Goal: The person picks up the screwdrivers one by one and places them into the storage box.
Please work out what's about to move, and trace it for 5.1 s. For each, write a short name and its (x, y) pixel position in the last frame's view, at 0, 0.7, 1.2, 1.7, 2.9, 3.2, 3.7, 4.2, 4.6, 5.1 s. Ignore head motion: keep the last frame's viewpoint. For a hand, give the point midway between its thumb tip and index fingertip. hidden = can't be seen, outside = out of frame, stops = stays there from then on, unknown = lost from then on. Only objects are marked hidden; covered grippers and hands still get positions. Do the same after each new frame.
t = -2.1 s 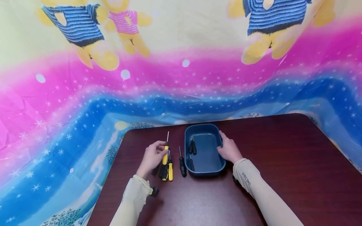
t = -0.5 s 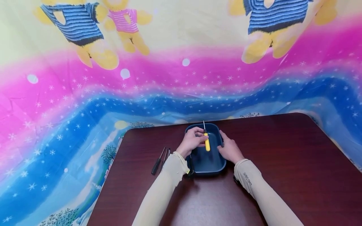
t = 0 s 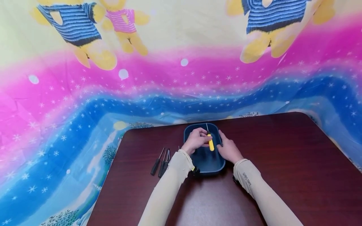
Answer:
yellow-handled screwdriver: (210, 139) (214, 142) (213, 144) (213, 145) stops
left hand: (212, 136) (216, 139) (215, 141) (215, 143) (216, 143) (216, 144) (215, 142) (206, 133) (182, 135) (158, 156)

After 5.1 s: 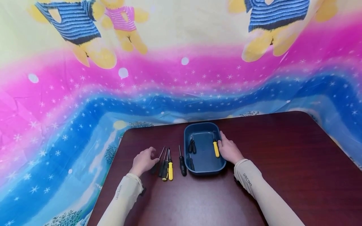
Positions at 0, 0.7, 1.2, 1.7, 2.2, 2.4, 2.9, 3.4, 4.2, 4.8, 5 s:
black-handled screwdriver: (157, 163) (157, 161) (157, 156) (163, 149) (173, 147) (177, 145) (192, 142) (200, 140) (207, 141) (209, 144) (210, 143)
left hand: (159, 156) (160, 161) (160, 156) (167, 148) (176, 143) (181, 142) (195, 138) (203, 137) (210, 138) (213, 141) (213, 141)

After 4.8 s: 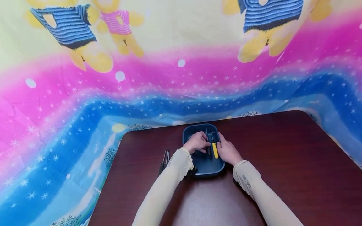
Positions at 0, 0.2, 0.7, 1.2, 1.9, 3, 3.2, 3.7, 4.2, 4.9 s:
left hand: (211, 142) (211, 142) (211, 143) (212, 146) (213, 146) (190, 134) (180, 142) (164, 161) (164, 165) (163, 161)

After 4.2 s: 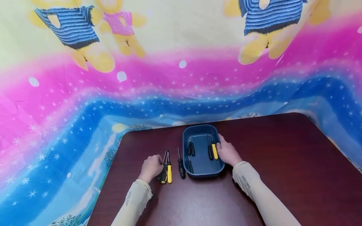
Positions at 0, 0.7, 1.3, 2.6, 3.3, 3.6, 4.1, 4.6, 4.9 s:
slim black-handled screwdriver: (161, 169) (160, 164) (168, 152) (192, 143) (203, 145) (204, 144) (204, 145) (206, 148) (206, 149)
left hand: (164, 165) (164, 161) (170, 147) (194, 138) (206, 140) (206, 140) (206, 142) (207, 145) (208, 145)

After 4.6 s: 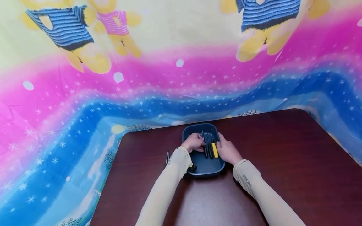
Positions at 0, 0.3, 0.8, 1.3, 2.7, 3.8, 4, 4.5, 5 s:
black and yellow screwdriver: (164, 173) (164, 173) (164, 173) (164, 173) (164, 173) (165, 172) (165, 172) (161, 169) (164, 163)
left hand: (207, 144) (207, 144) (208, 144) (209, 145) (180, 138) (167, 167) (168, 168) (164, 165) (167, 158)

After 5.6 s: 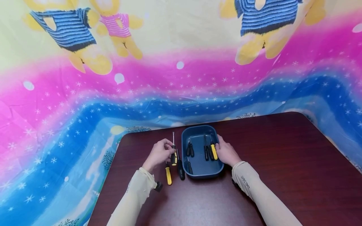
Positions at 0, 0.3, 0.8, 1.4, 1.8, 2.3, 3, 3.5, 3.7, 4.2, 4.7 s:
black and yellow screwdriver: (174, 154) (183, 151) (192, 149) (198, 147) (200, 148) (201, 150) (202, 154) stops
left hand: (176, 149) (185, 146) (195, 145) (200, 142) (201, 143) (203, 146) (204, 150) (205, 150) (205, 150) (202, 144) (184, 140)

